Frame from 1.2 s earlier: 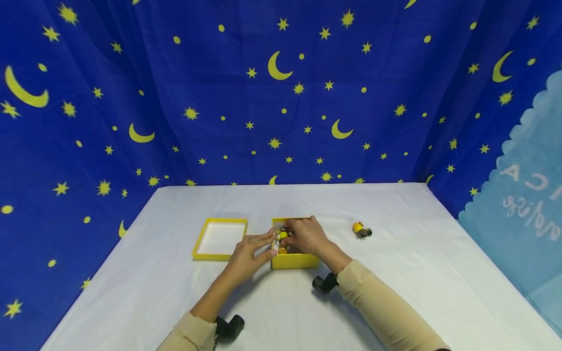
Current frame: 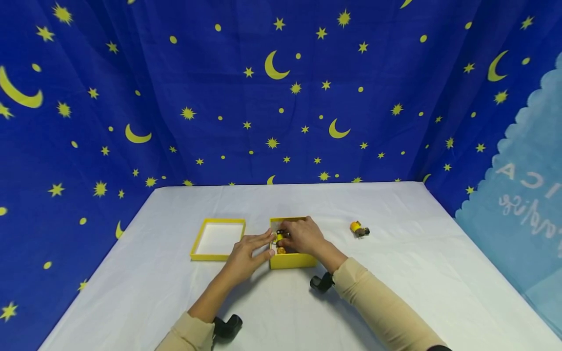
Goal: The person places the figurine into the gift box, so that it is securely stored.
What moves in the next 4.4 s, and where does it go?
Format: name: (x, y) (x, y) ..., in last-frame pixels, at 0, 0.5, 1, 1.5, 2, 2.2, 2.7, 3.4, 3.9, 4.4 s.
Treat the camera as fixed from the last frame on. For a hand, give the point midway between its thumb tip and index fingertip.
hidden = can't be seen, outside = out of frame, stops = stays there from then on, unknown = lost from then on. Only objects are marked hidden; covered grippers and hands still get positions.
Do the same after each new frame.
right hand: (276, 237) (277, 232) (280, 229) (289, 224) (302, 221) (310, 220) (325, 216) (347, 216) (355, 221) (358, 224)

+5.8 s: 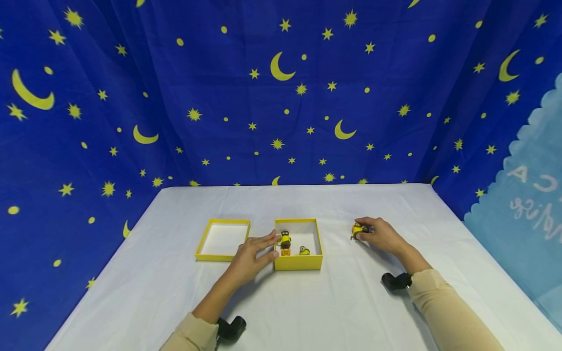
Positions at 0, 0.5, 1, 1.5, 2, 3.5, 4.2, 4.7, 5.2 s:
yellow and dark minion figurine: (360, 229) (360, 228) (356, 226) (349, 223) (340, 221) (307, 226) (303, 231) (302, 233) (300, 235)
right hand: (353, 228) (354, 227) (348, 224) (342, 221) (333, 220) (300, 224) (297, 228) (297, 231) (295, 234)

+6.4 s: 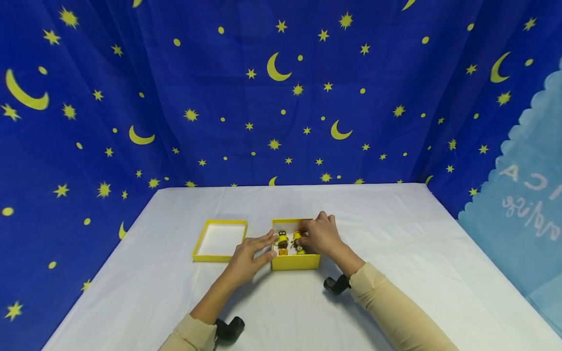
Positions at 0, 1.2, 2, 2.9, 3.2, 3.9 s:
left hand: (272, 245) (267, 240) (234, 237) (202, 236) (199, 237) (195, 242)
right hand: (294, 235) (292, 227) (269, 238) (237, 245) (229, 246) (230, 249)

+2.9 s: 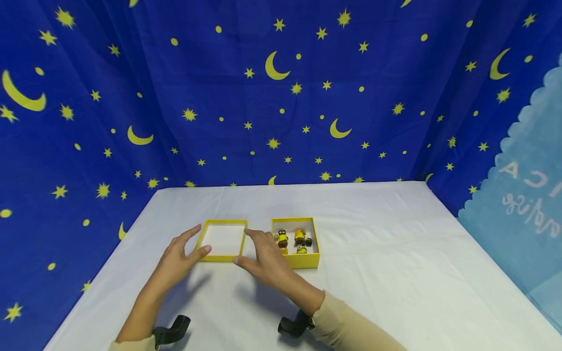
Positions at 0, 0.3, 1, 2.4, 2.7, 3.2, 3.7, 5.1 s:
yellow gift box lid: (221, 240) (221, 240) (221, 240) (219, 241) (218, 240) (213, 233) (224, 224) (284, 209)
left hand: (201, 236) (198, 237) (195, 242) (199, 247) (196, 247) (188, 239) (200, 231) (259, 221)
right hand: (236, 245) (228, 246) (230, 249) (234, 246) (232, 247) (229, 240) (243, 232) (302, 221)

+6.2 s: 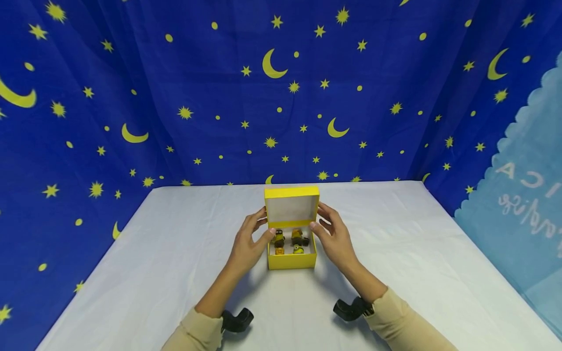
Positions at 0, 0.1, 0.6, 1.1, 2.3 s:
yellow gift box lid: (292, 207) (293, 208) (293, 217) (292, 226) (291, 236)
left hand: (268, 218) (267, 218) (266, 223) (265, 231) (266, 243)
right hand: (311, 213) (311, 214) (315, 220) (313, 230) (310, 242)

